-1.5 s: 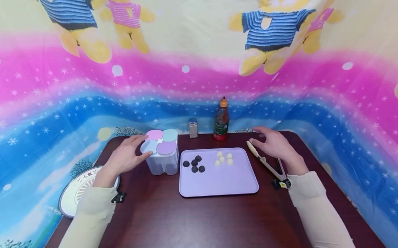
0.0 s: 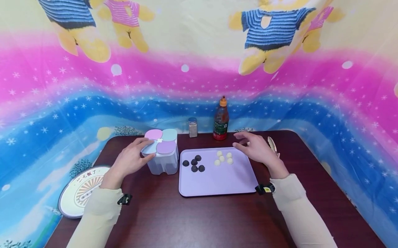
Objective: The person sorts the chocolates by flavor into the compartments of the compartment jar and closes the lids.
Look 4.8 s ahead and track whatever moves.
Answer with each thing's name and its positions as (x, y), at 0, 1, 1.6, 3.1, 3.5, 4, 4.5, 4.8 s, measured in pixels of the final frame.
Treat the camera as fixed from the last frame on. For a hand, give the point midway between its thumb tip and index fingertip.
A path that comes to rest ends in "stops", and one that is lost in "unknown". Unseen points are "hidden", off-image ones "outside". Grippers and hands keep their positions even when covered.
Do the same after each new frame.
right hand: (236, 140) (227, 142) (215, 144) (187, 148) (179, 149) (174, 149) stops

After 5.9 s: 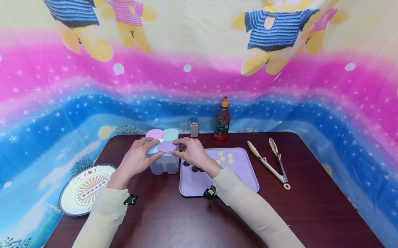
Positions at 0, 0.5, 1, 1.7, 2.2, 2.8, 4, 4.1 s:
purple jar lid: (167, 146) (168, 144) (166, 139) (165, 136) stops
left hand: (161, 148) (162, 146) (160, 143) (158, 141) stops
right hand: (174, 148) (178, 145) (187, 145) (205, 142) (220, 142) (241, 142) (269, 153) (271, 155)

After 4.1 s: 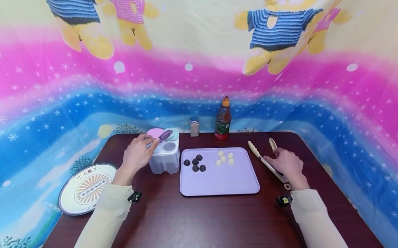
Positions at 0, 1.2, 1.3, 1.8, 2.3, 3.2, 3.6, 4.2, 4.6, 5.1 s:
cream-tipped metal tongs: (270, 162) (271, 161) (271, 161) (274, 161) (275, 158) (273, 156) (269, 153) (259, 154) (252, 155) (237, 160)
right hand: (272, 155) (276, 167) (276, 167) (279, 168) (280, 162) (278, 160) (273, 156) (262, 156) (255, 159) (244, 165)

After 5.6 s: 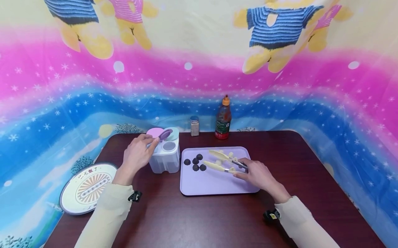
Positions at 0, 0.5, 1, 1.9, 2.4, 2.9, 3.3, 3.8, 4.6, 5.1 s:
cream-tipped metal tongs: (231, 165) (227, 169) (225, 171) (226, 169) (222, 163) (215, 157) (208, 153) (202, 150) (197, 151) (206, 148)
dark chocolate piece: (203, 167) (203, 167) (203, 167) (204, 162) (199, 154) (192, 147) (184, 143) (176, 141) hidden hidden
right hand: (238, 168) (235, 172) (233, 175) (234, 171) (231, 166) (223, 161) (216, 157) (209, 155) (204, 154) (213, 153)

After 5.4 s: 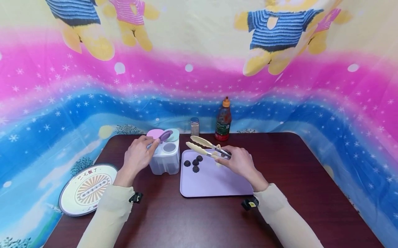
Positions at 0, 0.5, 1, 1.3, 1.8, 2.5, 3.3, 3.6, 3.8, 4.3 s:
cream-tipped metal tongs: (213, 151) (218, 157) (218, 161) (219, 161) (219, 162) (219, 160) (214, 153) (210, 151) (207, 151) (201, 150)
dark chocolate piece: (200, 158) (200, 158) (200, 158) (200, 158) (201, 157) (200, 152) (191, 142) (187, 140) (184, 140) (177, 140)
right hand: (220, 156) (224, 159) (225, 163) (225, 164) (225, 165) (225, 162) (220, 157) (217, 156) (214, 155) (207, 154)

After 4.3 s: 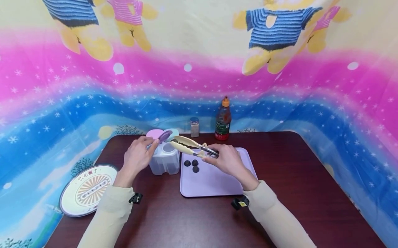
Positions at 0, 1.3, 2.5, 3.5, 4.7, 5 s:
cream-tipped metal tongs: (200, 149) (203, 149) (214, 161) (214, 164) (211, 156) (209, 152)
dark chocolate piece: (195, 163) (195, 163) (195, 163) (196, 159) (190, 148) (187, 144)
right hand: (206, 154) (209, 154) (220, 164) (221, 166) (218, 159) (216, 157)

